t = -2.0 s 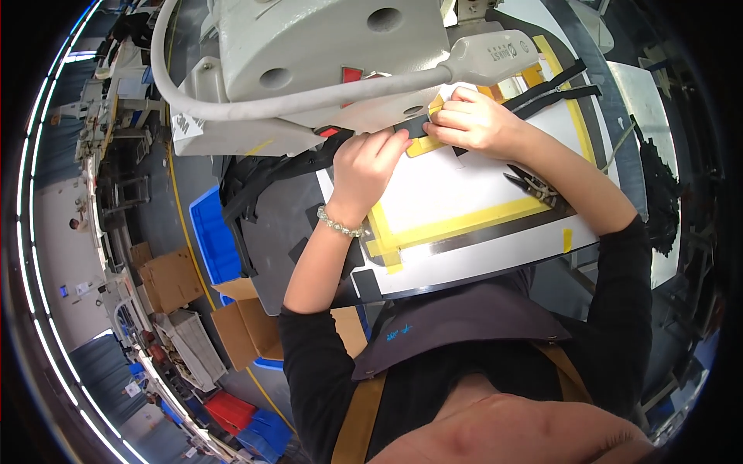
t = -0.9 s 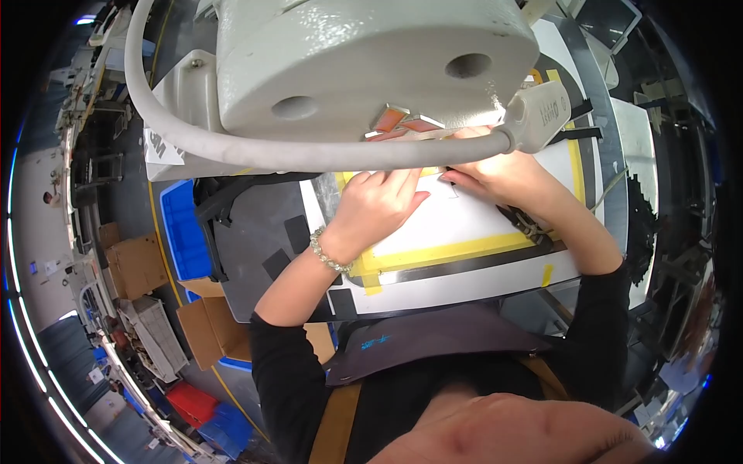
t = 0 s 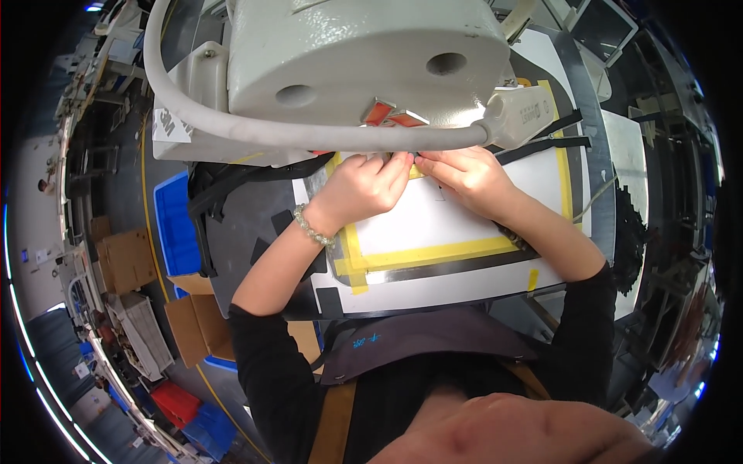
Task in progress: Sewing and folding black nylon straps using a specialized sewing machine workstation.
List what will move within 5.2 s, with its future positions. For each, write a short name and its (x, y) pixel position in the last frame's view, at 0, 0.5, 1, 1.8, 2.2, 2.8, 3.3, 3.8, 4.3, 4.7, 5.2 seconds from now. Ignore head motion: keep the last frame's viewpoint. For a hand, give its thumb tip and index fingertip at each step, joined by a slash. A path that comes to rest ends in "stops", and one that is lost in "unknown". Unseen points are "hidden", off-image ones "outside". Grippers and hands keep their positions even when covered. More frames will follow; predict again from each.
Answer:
black nylon strap: (513, 152) (513, 152) (513, 152) (512, 153) (511, 151) (513, 146) (512, 151) (511, 154) (507, 159) (568, 117) (568, 116)
right hand: (437, 177)/(425, 162) (431, 184)/(431, 177) (429, 182)/(422, 172) (446, 136)/(444, 129) (438, 149)/(437, 139) (428, 177)/(427, 162) (431, 171)/(419, 161) (429, 168)/(425, 161) (424, 193)/(417, 176) (429, 189)/(425, 178) (431, 191)/(430, 186)

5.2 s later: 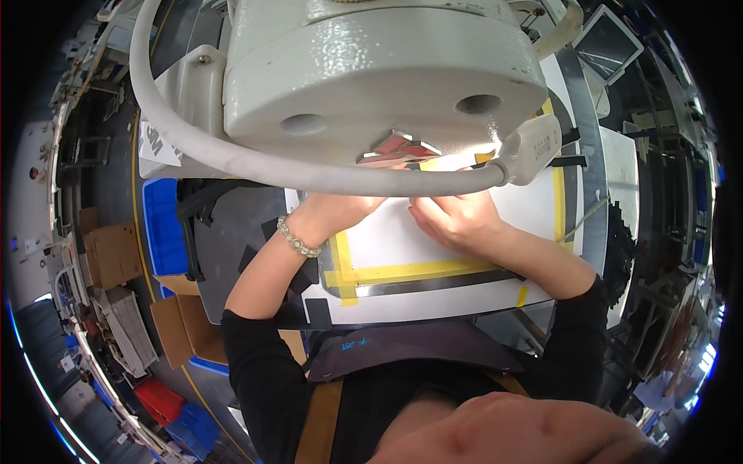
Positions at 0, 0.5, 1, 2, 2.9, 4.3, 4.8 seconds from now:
black nylon strap: (569, 138) (567, 140) (565, 141) (569, 136) (573, 135) (517, 160) (516, 161)
left hand: (397, 183)/(404, 174) (383, 183)/(398, 170) (375, 186)/(393, 170) (387, 184)/(392, 176) (382, 188)/(391, 176) (406, 201)/(407, 168) (408, 197)/(408, 161)
right hand: (425, 206)/(425, 200) (426, 205)/(431, 204) (425, 207)/(429, 203) (445, 194)/(432, 174) (436, 188)/(432, 168) (438, 187)/(419, 157) (437, 189)/(422, 159)

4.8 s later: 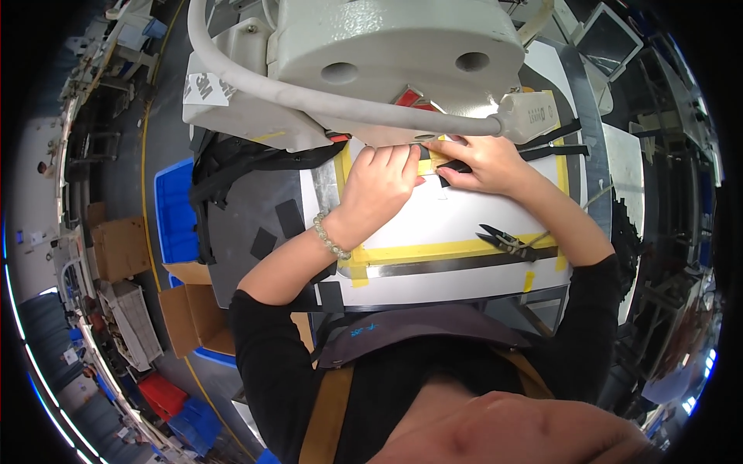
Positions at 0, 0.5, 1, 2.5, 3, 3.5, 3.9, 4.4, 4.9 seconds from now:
black nylon strap: (520, 147) (521, 151) (476, 162) (508, 155) (569, 125) (570, 125) (452, 184) (451, 185) (458, 176)
left hand: (418, 182)/(418, 147) (418, 180)/(414, 145) (409, 185)/(417, 155) (402, 163)/(405, 156) (400, 168)/(408, 158) (400, 169)/(411, 157) (402, 169)/(414, 157) stops
right hand: (446, 175)/(432, 146) (446, 174)/(432, 147) (452, 172)/(444, 136) (453, 176)/(438, 163) (448, 185)/(433, 171) (451, 190)/(433, 176) (451, 188)/(437, 173) (454, 187)/(441, 174) (452, 179)/(444, 166)

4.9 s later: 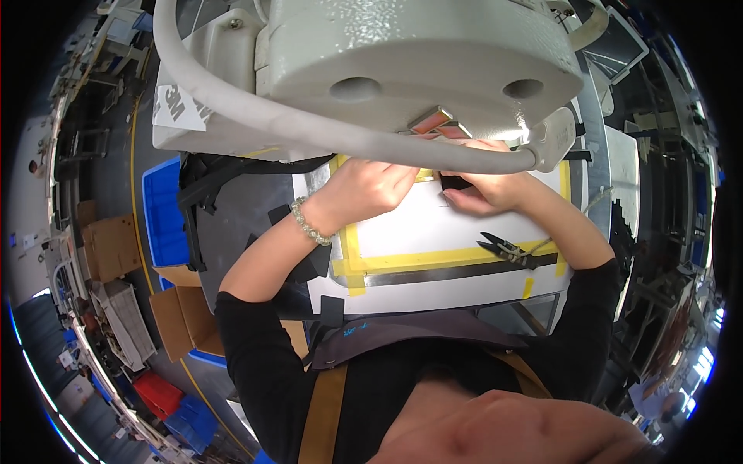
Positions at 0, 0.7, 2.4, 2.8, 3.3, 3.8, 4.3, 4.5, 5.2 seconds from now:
black nylon strap: (459, 182) (475, 171) (460, 174) (460, 173) (448, 180) (520, 150) (522, 152) (522, 152) (488, 150)
left hand: (404, 171)/(414, 160) (401, 161)/(402, 154) (413, 188)/(428, 175) (409, 185)/(427, 172) (409, 186)/(426, 166) (410, 175)/(427, 156) (391, 187)/(401, 175) (395, 186)/(401, 178) unknown
right hand: (452, 184)/(445, 172) (465, 160)/(459, 143) (453, 167)/(443, 152) (453, 168)/(445, 158) (453, 170)/(442, 161) (450, 173)/(440, 159) (474, 182)/(478, 158) (472, 176)/(480, 161) (470, 156)/(456, 135)

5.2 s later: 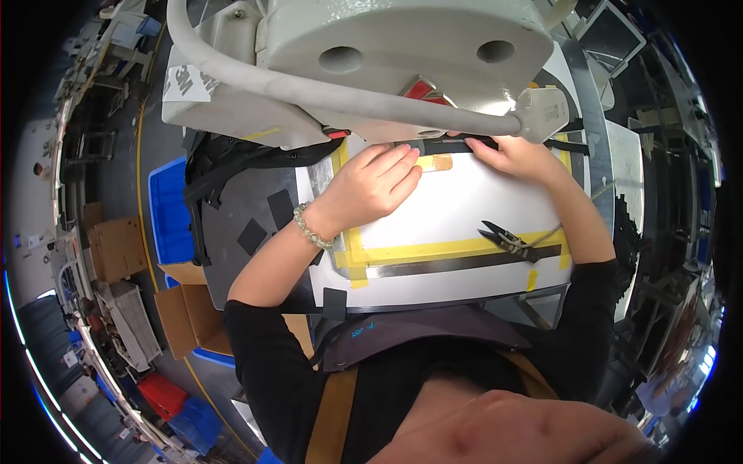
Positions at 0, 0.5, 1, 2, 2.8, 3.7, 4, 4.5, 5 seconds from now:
right hand: (470, 148)/(456, 128) (462, 143)/(451, 131) (495, 162)/(497, 134) (498, 141)/(489, 124) (493, 149)/(485, 133) (450, 166)/(430, 146) stops

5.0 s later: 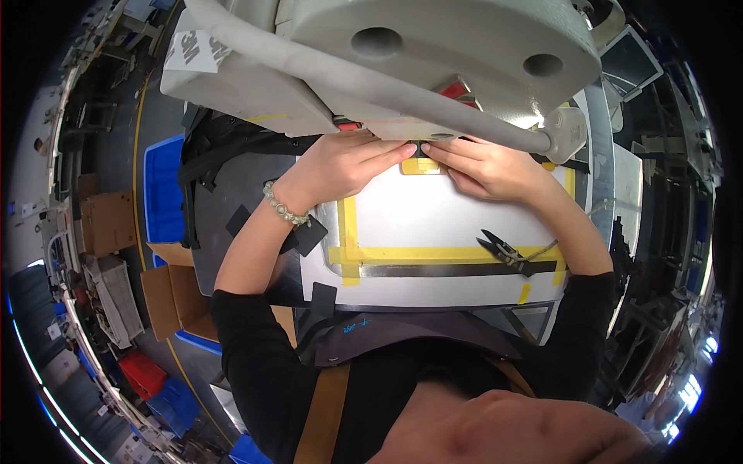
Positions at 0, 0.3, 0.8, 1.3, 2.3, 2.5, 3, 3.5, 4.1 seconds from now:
black nylon strap: (493, 152) (494, 152) (511, 146) (515, 143) (470, 143) (469, 146) (494, 147) (486, 146) (486, 143)
left hand: (381, 157)/(411, 147) (385, 157)/(413, 145) (403, 164)/(426, 151) (414, 180)/(444, 172) (393, 150)/(421, 140) (388, 151)/(413, 142) (384, 152)/(407, 146) (387, 153)/(403, 147) (382, 153)/(409, 144)
right hand: (456, 170)/(430, 149) (457, 170)/(431, 147) (455, 169)/(435, 150) (457, 169)/(438, 148) (457, 172)/(431, 145) (456, 175)/(432, 148) (469, 163)/(457, 149) (477, 149)/(474, 138) (476, 146)/(472, 132)

